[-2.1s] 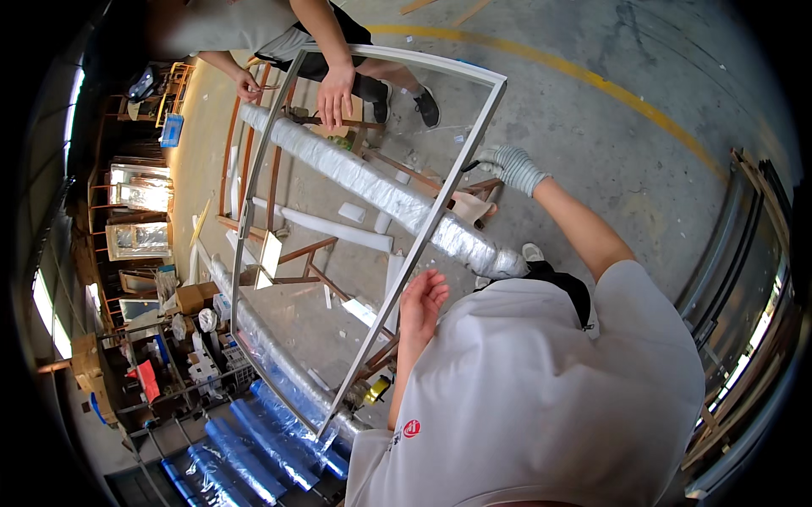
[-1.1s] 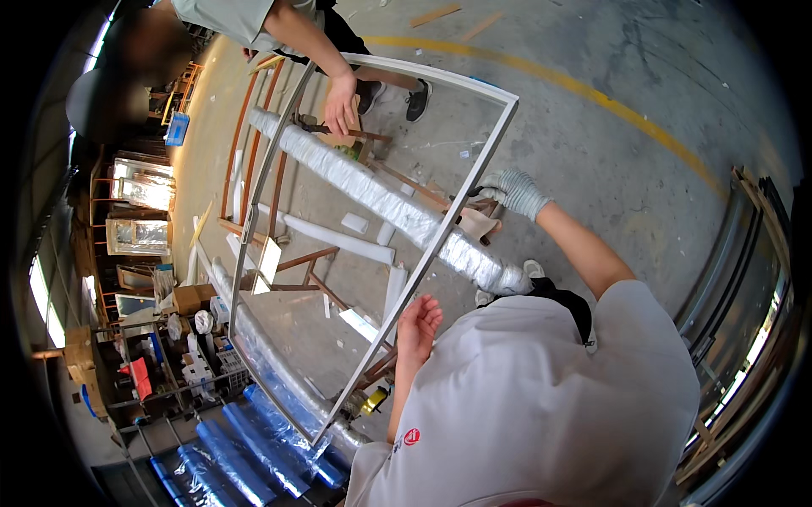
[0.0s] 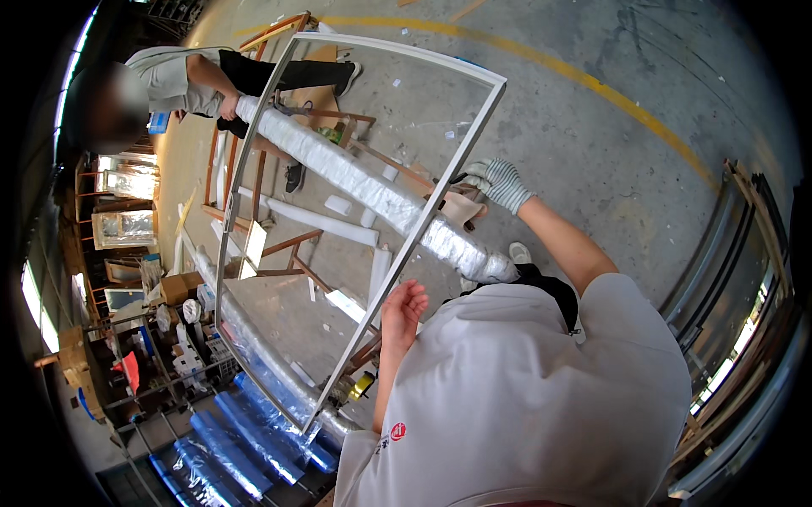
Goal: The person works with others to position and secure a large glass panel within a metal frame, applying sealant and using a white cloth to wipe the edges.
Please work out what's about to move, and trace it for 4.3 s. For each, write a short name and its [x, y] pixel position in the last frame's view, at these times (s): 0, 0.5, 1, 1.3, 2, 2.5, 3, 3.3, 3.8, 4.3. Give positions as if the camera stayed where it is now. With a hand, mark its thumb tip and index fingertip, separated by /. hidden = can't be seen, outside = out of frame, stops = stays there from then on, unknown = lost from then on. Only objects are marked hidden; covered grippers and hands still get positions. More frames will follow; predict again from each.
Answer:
dark hand tool with green string: [459, 177] [460, 167] [463, 166] [471, 162] [462, 177] [486, 247] [457, 284] [441, 303] [523, 126] [492, 122]
left hand: [403, 286]/[414, 282] [404, 280]/[416, 276] [405, 285]/[417, 281] [408, 287]/[419, 282] [445, 320]/[454, 316] [428, 395]/[433, 383] [397, 434]/[401, 425] [391, 438]/[394, 428] [402, 403]/[405, 396] [407, 397]/[412, 389]
right hand: [468, 180]/[469, 174] [469, 171]/[468, 165] [475, 172]/[478, 168] [473, 178]/[473, 162] [465, 185]/[466, 157] [476, 253]/[476, 236] [454, 356]/[453, 345] [441, 310]/[443, 298] [503, 133]/[514, 118] [484, 126]/[487, 114]

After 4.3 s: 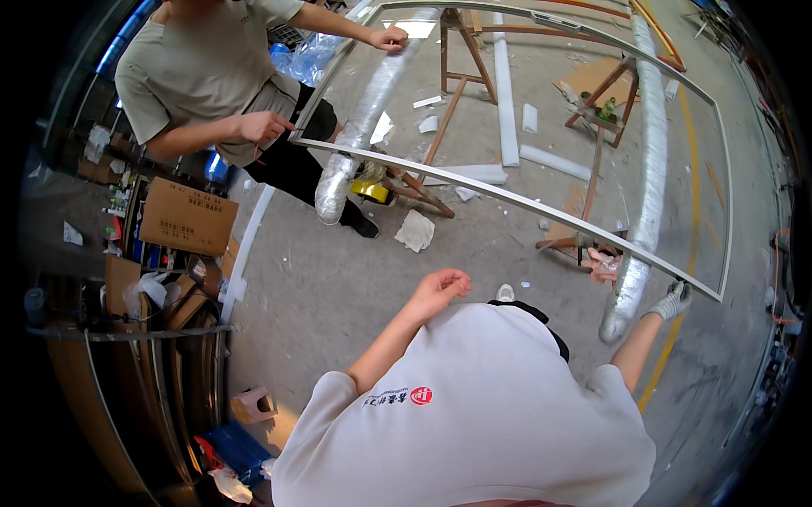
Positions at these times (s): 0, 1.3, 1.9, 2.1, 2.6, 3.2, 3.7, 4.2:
dark hand tool with green string: [683, 286] [561, 173] [544, 181] [528, 166] [610, 248] [671, 286] stops
left hand: [465, 281]/[469, 281] [355, 199]/[353, 194] [181, 234]/[209, 244] [160, 272]/[188, 278] [265, 269]/[309, 311] [488, 207]/[488, 209] [473, 208]/[472, 205] [473, 170]/[473, 157]
right hand: [680, 281]/[686, 281] [553, 171]/[554, 169] [533, 176]/[542, 176] [520, 168]/[528, 167] [606, 246]/[608, 242] [668, 281]/[679, 284] [673, 278]/[678, 282] [672, 285]/[675, 283]

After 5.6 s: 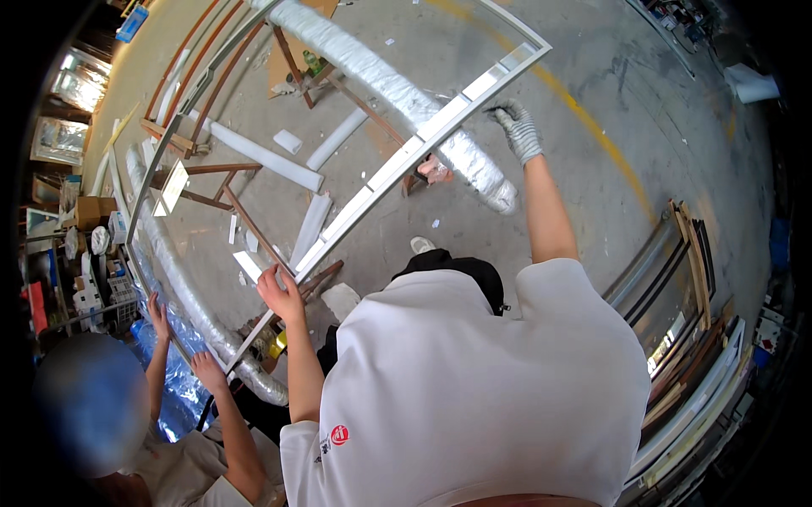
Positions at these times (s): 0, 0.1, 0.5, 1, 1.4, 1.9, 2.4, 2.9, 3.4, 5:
dark hand tool with green string: [495, 109] [491, 110] [490, 103] [492, 102] [516, 110] [502, 96] [417, 103] [300, 201] [280, 257] hidden
left hand: [282, 274]/[277, 268] [283, 272]/[277, 267] [282, 272]/[276, 267] [282, 273]/[277, 267] [287, 274]/[280, 268] [294, 259]/[285, 253] outside outside [236, 466]/[247, 454] unknown
right hand: [497, 112]/[495, 105] [496, 111]/[494, 104] [495, 105]/[493, 99] [490, 106]/[494, 98] [496, 108]/[513, 99] [497, 85]/[506, 78] [403, 115]/[414, 96] [304, 214]/[293, 193] [294, 273]/[271, 257] [174, 433]/[168, 441]

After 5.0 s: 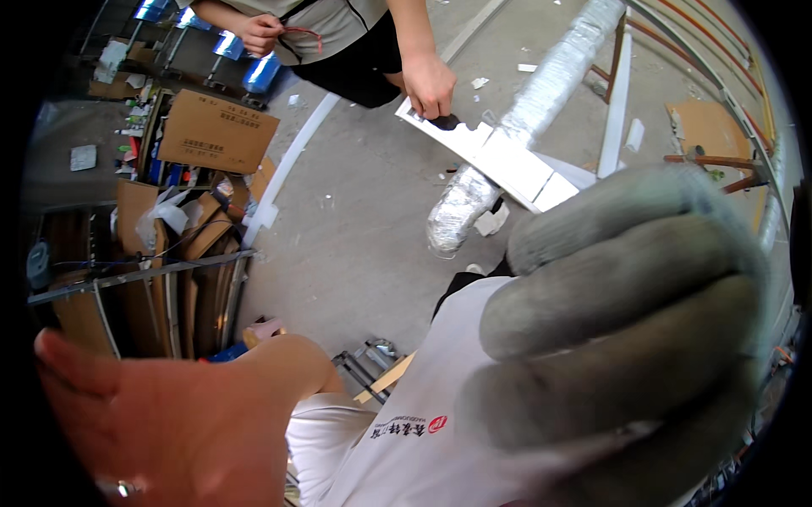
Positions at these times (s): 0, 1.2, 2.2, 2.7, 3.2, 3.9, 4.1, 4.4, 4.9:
dark hand tool with green string: hidden hidden hidden hidden hidden [424, 188] [467, 171] [502, 137] [450, 126]
right hand: [558, 282]/[527, 261] [250, 153]/[231, 134] [404, 102]/[400, 69] [423, 175]/[424, 175] [484, 195]/[479, 196] [412, 175]/[421, 173] [452, 180]/[466, 177] [473, 143]/[481, 136] [440, 131]/[439, 125]

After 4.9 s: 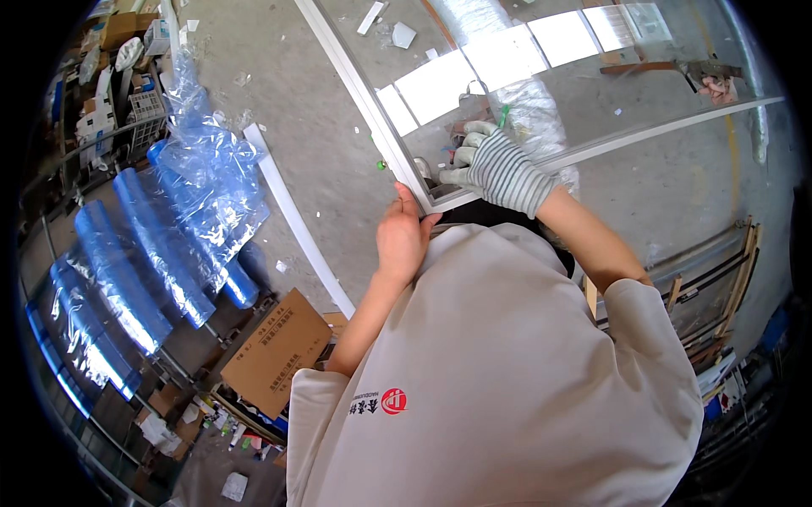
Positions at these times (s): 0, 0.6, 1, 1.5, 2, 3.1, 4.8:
dark hand tool with green string: [462, 160] [459, 168] [466, 165] [463, 164] [454, 167] [494, 135] [498, 133]
left hand: [437, 216]/[399, 181] [443, 214]/[404, 180] [444, 213]/[405, 176] [444, 213]/[406, 176] [443, 212]/[407, 176] [660, 458]/[686, 473] unknown
right hand: [463, 175]/[452, 170] [468, 181]/[446, 186] [470, 194]/[458, 188] [478, 181]/[465, 181] [466, 180]/[458, 177] [495, 137]/[495, 127] [499, 131]/[495, 123]

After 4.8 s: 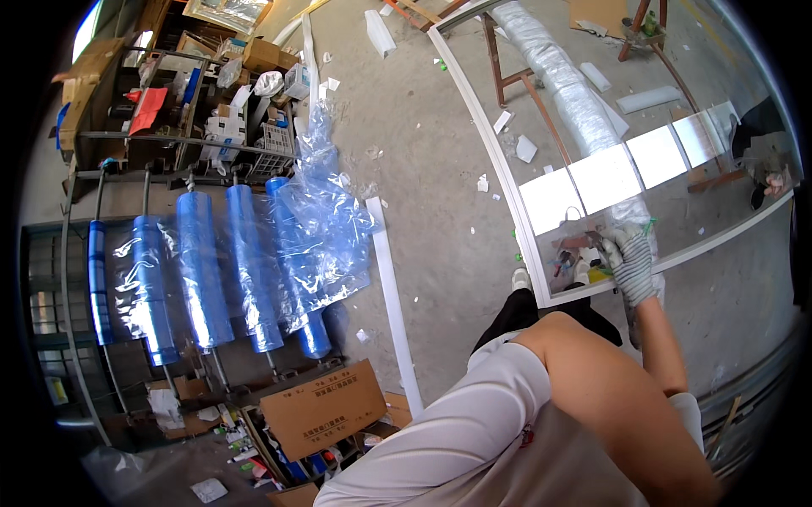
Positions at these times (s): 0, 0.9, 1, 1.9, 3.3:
dark hand tool with green string: [606, 243] [583, 254] [579, 254] [566, 267] [580, 267]
right hand: [607, 242]/[605, 235] [578, 264]/[579, 256] [574, 264]/[574, 256] [567, 285]/[559, 285] [587, 289]/[582, 286]

